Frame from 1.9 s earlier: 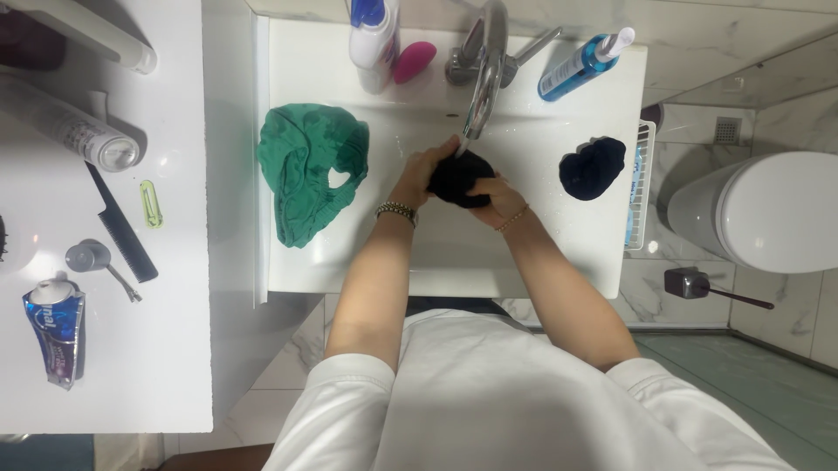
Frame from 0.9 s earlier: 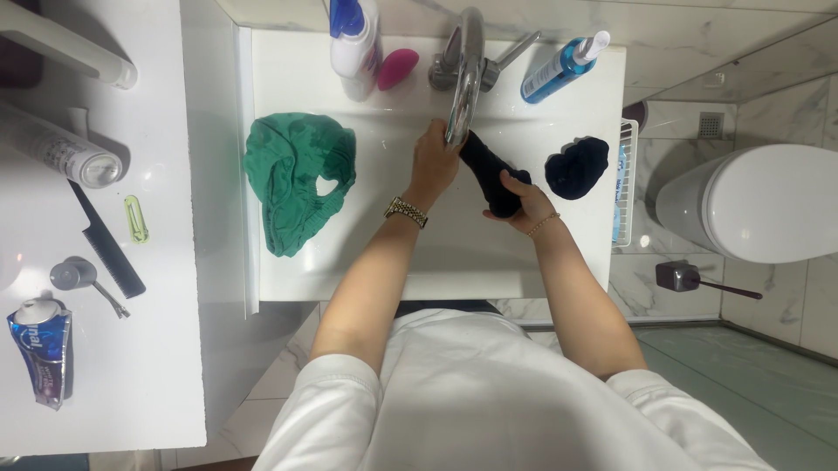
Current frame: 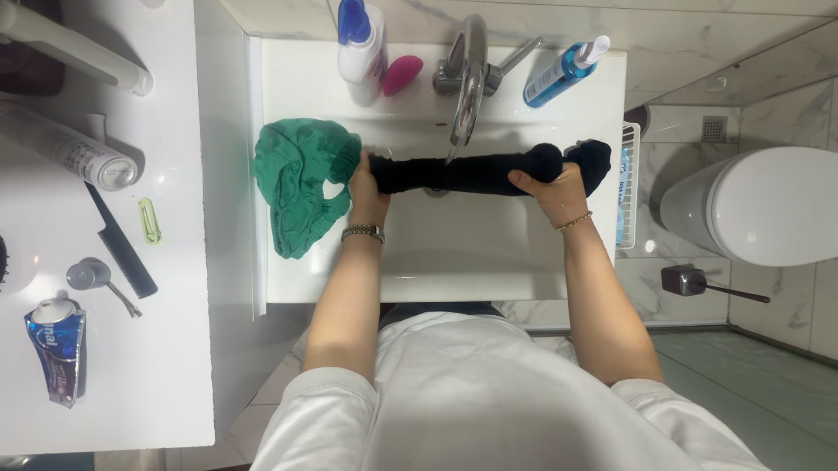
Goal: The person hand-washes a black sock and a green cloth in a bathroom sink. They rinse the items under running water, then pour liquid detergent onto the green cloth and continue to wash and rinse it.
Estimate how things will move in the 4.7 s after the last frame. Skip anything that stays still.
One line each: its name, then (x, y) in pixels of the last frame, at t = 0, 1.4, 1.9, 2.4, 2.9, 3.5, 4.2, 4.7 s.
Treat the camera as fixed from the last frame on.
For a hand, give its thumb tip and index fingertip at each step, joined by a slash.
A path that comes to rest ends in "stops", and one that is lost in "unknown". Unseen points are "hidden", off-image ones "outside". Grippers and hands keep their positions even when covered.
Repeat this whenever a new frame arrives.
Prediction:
black sock: (461, 173) (457, 174) (450, 161) (460, 160) (470, 159) (439, 159) (393, 121) (406, 183)
left hand: (361, 145)/(371, 150) (446, 129)/(442, 118) (418, 138)/(436, 140) (439, 138)/(468, 141) (464, 140)/(451, 164) (434, 106)/(426, 124) (336, 96)/(353, 85) (369, 179)/(380, 153)
right hand: (514, 177)/(524, 174) (460, 139)/(457, 145) (432, 134)/(443, 136) (422, 154)/(419, 145) (473, 119)/(468, 134) (461, 138)/(450, 142) (441, 185)/(441, 168) (443, 160)/(444, 161)

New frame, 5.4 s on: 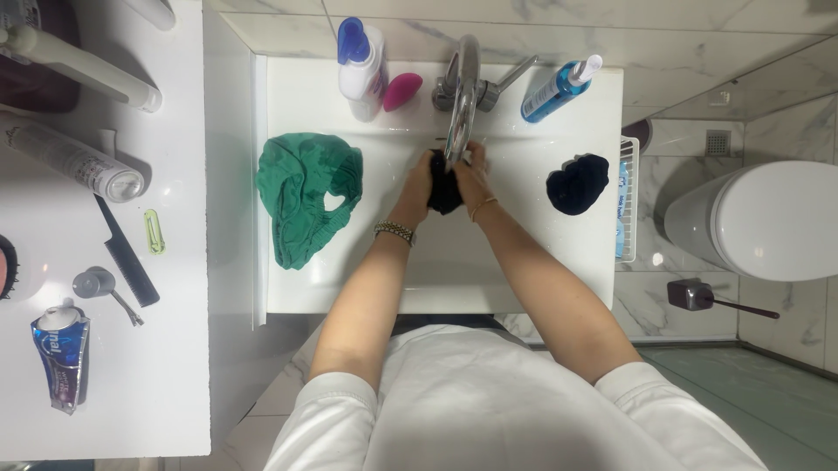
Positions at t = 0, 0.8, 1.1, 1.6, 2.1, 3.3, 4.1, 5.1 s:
black sock: (444, 184) (434, 158) (481, 154) (551, 148) (613, 143) (591, 158) stops
green cloth: (306, 192) (306, 192) (306, 192) (306, 192) (306, 192) (354, 175) (395, 183) (369, 216)
left hand: (435, 151)/(444, 157) (443, 150)/(453, 159) (464, 151)/(454, 165) (494, 180)/(477, 172) (400, 190)/(394, 182) (418, 216)/(419, 185) (430, 238)/(401, 196) (384, 163)/(388, 171)
right hand: (443, 150)/(457, 149) (416, 158)/(425, 158) (462, 140)/(463, 144) (488, 137)/(490, 147) (577, 136)/(602, 134) (421, 151)/(411, 155) (425, 140)/(416, 148) (423, 182)/(419, 173)

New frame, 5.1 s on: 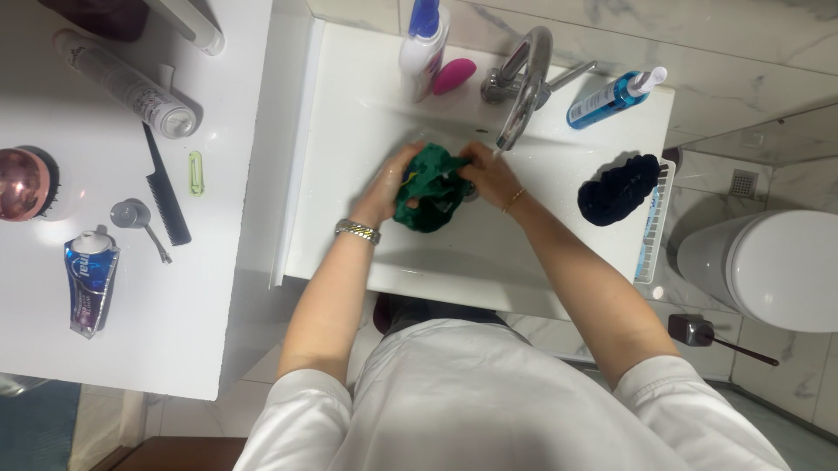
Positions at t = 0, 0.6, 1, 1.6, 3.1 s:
green cloth: (431, 188) (437, 182) (436, 187) (459, 167) (407, 75)
left hand: (427, 147)/(427, 157) (425, 170)/(431, 164) (413, 164)/(419, 157) (456, 161)/(457, 176) (381, 54)/(400, 49)
right hand: (458, 174)/(455, 164) (450, 171)/(458, 169) (470, 188)/(463, 184) (467, 165)/(468, 155) outside/(442, 12)

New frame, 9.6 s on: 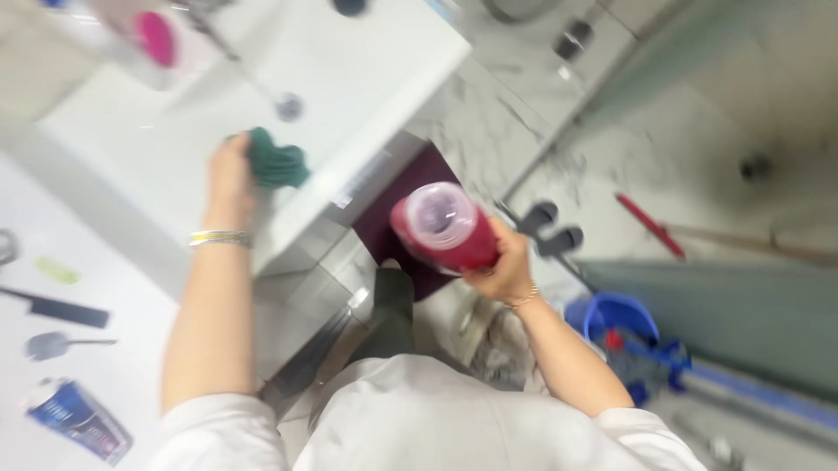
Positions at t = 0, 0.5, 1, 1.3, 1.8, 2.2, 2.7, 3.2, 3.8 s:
green cloth: (276, 161) (346, 195) (358, 199) (358, 199) (358, 199) (355, 205) (371, 192) (382, 183) (380, 167)
red detergent bottle: (445, 233) (485, 113) (492, 118) (526, 106) (503, 117) (510, 111) (511, 116) (497, 109) (490, 114)
clear detergent bottle cap: (440, 215) (507, 55) (515, 84) (476, 37) (247, 222) (233, 238) stops
left hand: (244, 131)/(246, 129) (342, 169)/(342, 173) (445, 107)/(424, 93) (494, 56)/(476, 20) (257, 232)/(235, 218) (396, 206)/(384, 211) (362, 189)/(370, 187) (386, 184)/(393, 173) (391, 179)/(390, 168)
right hand: (457, 267)/(468, 239) (513, 129)/(520, 109) (517, 131)/(528, 114) (503, 127)/(518, 105) (525, 113)/(533, 83) (532, 109)/(545, 76) (531, 112)/(545, 86) (514, 102)/(519, 79) (497, 106)/(495, 93)

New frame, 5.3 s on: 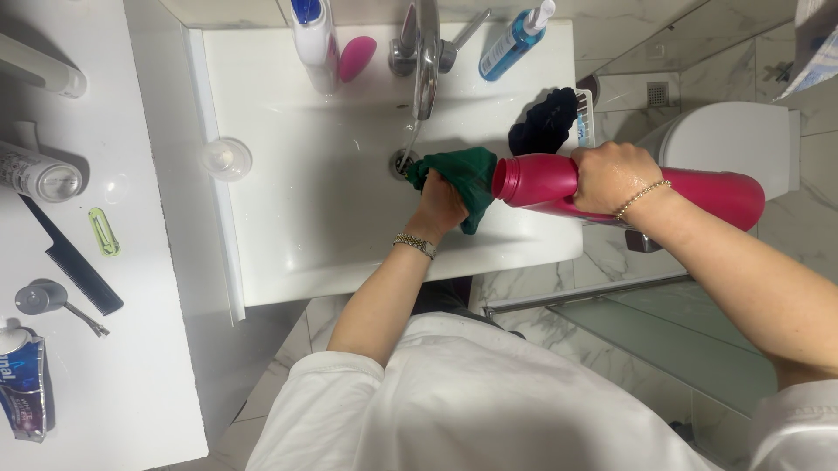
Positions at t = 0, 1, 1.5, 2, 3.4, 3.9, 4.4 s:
green cloth: (461, 179) (463, 179) (467, 178) (463, 177) (416, 184) (342, 188) (343, 166)
red detergent bottle: (628, 191) (638, 187) (602, 175) (697, 55) (610, 4) stops
left hand: (441, 158)/(474, 160) (447, 161)/(477, 162) (442, 162)/(460, 159) (445, 160)/(462, 161) (388, 200)/(377, 183) (359, 181)/(364, 188) (340, 180)/(363, 180)
right hand: (581, 191)/(583, 173) (585, 189)/(587, 177) (607, 181)/(604, 155) (753, 36)/(772, 40) (432, 165)/(441, 170) (353, 154)/(373, 175) (362, 132)/(370, 160)

